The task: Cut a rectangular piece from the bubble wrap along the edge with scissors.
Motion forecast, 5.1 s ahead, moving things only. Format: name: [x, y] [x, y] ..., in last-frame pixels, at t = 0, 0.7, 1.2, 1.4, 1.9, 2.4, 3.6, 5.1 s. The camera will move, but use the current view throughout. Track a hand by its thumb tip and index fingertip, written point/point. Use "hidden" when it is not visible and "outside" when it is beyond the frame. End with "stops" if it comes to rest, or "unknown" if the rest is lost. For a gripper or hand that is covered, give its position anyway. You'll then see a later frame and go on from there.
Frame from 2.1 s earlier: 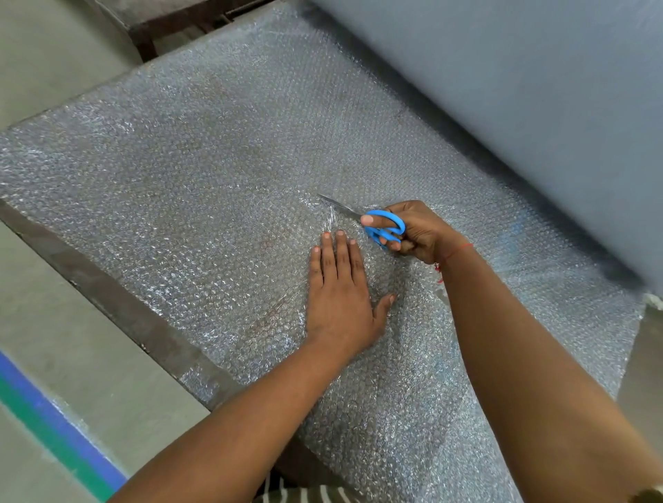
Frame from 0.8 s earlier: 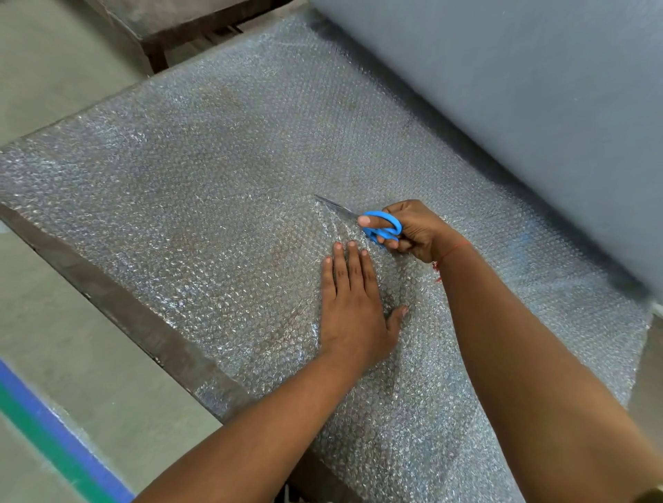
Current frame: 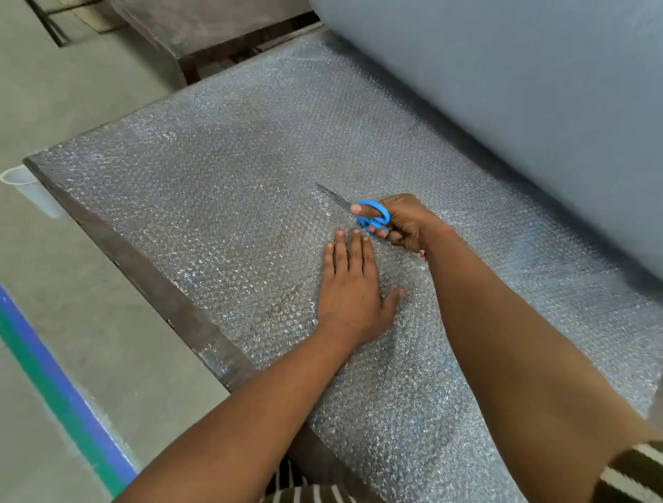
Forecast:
blue-handled scissors: [357, 209] [357, 208] [356, 205] [353, 199] [348, 197] [343, 194] [330, 181] [314, 172]
left hand: [400, 284]/[363, 236] [328, 225]/[283, 180] [329, 229]/[278, 180] stops
right hand: [348, 208]/[358, 222] [350, 205]/[365, 221] [344, 200]/[365, 217] [341, 194]/[363, 213] [338, 196]/[362, 211] [330, 189]/[357, 214] [316, 175]/[344, 202] [300, 165]/[333, 192]

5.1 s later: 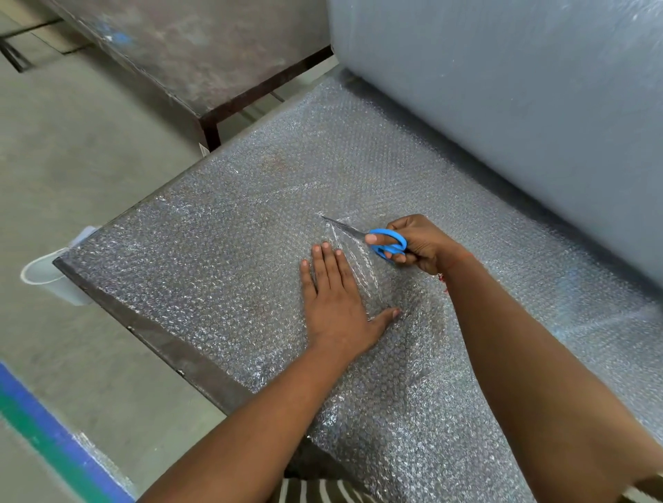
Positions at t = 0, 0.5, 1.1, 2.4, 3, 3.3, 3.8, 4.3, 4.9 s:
blue-handled scissors: [370, 239] [363, 231] [352, 224] [329, 209] [325, 205] [316, 200] [315, 200] [311, 197] [316, 200]
right hand: [363, 240]/[384, 253] [354, 234]/[372, 248] [344, 225]/[358, 237] [321, 209]/[336, 225] [316, 203]/[331, 220] [307, 198]/[324, 215] [306, 201]/[325, 215] [303, 194]/[319, 210] [307, 198]/[322, 215]

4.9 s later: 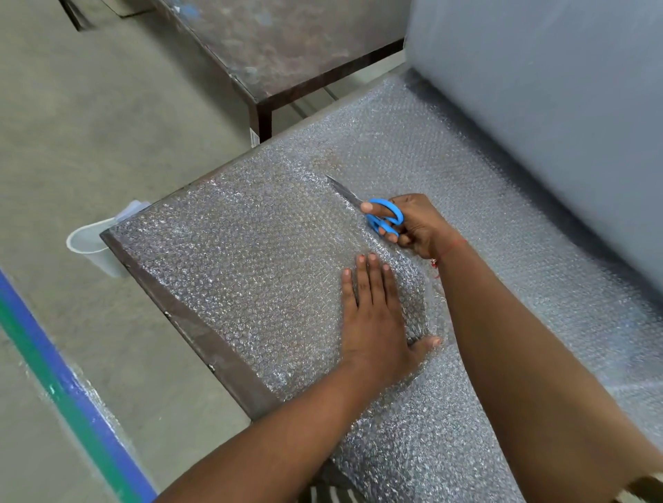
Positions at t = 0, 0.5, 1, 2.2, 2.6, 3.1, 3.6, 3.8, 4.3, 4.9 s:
blue-handled scissors: [369, 208] [357, 200] [353, 196] [346, 187] [338, 181] [336, 178] [327, 173] [321, 169] [319, 169] [307, 158]
left hand: [438, 331]/[380, 262] [434, 330]/[380, 262] [434, 331]/[380, 262] [433, 330]/[381, 263] [432, 332]/[379, 263] [433, 332]/[379, 262] [431, 331]/[378, 263] [427, 331]/[378, 263] [428, 332]/[378, 264] [422, 335]/[377, 265]
right hand: [361, 206]/[372, 224] [349, 194]/[363, 215] [347, 193]/[359, 209] [335, 184]/[348, 199] [330, 176]/[343, 193] [324, 176]/[341, 194] [318, 168]/[331, 185] [310, 165]/[325, 182] [307, 165]/[325, 184] [296, 152]/[314, 172]

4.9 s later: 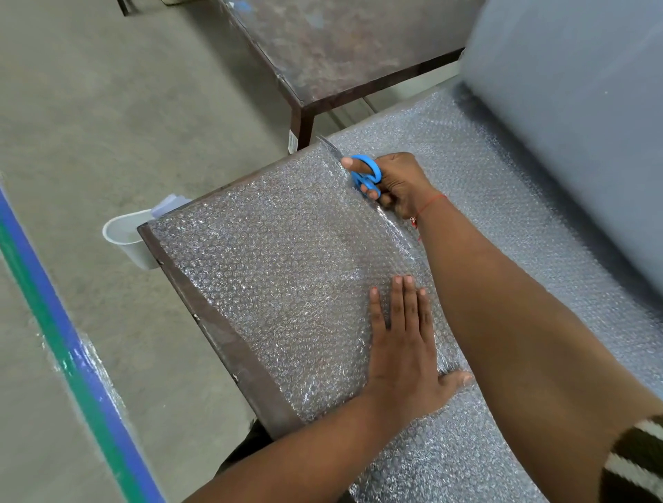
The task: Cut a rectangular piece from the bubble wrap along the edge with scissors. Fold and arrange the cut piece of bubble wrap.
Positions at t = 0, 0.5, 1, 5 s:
blue-handled scissors: [353, 168] [352, 164] [389, 158] outside
right hand: [343, 161]/[358, 182] [338, 160]/[362, 177] [380, 147]/[391, 166] outside

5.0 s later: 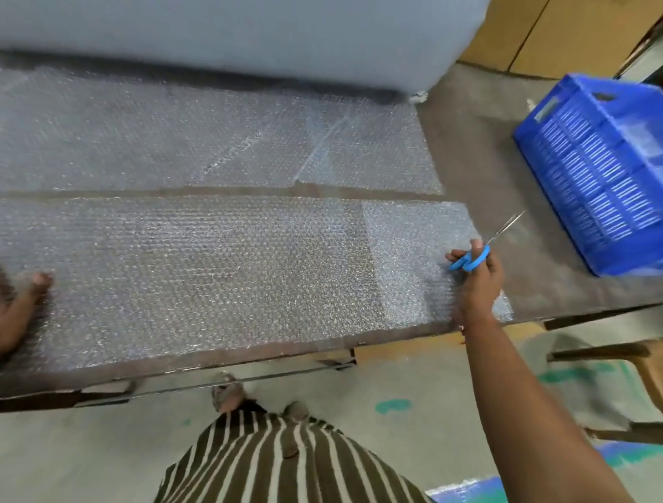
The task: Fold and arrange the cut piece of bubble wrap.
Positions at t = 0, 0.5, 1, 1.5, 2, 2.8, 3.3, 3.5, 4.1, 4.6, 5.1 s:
blue-handled scissors: [482, 248] [484, 255] [483, 336] [440, 379] [425, 397] [410, 381] [402, 375] [405, 374] [402, 370] [399, 368] [396, 367]
long bubble wrap strip: hidden hidden [169, 272] [169, 272] [173, 279] [182, 272] stops
right hand: [474, 242]/[466, 249] [474, 252]/[465, 255] [484, 333]/[471, 340] [433, 406]/[402, 394] [436, 417]/[404, 419] [415, 389]/[395, 409] [402, 377]/[388, 400] [404, 378]/[390, 398] [405, 373]/[392, 395] [404, 374]/[392, 393] [394, 376]/[389, 394]

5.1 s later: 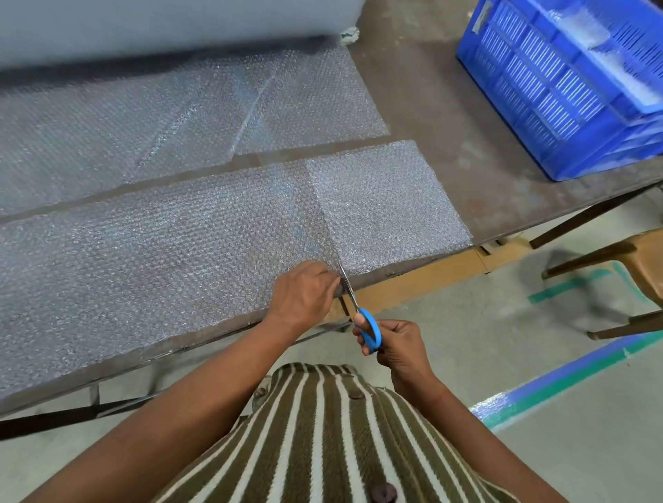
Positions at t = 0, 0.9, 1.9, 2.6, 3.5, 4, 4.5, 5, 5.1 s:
blue-handled scissors: [359, 311] [355, 303] [349, 287] [343, 274] [337, 257] [330, 247] [332, 235] stops
left hand: [335, 284]/[332, 283] [326, 266]/[324, 261] [327, 258]/[310, 222] [327, 258]/[308, 220] [325, 259]/[307, 221] [324, 260]/[308, 222] [336, 261]/[308, 222] [338, 256]/[298, 215] [337, 258]/[298, 215]
right hand: [359, 320]/[358, 337] [350, 308]/[353, 329] [342, 296]/[349, 311] [336, 277]/[349, 295] [327, 257]/[339, 279] [320, 245]/[334, 263] [321, 230]/[328, 240] stops

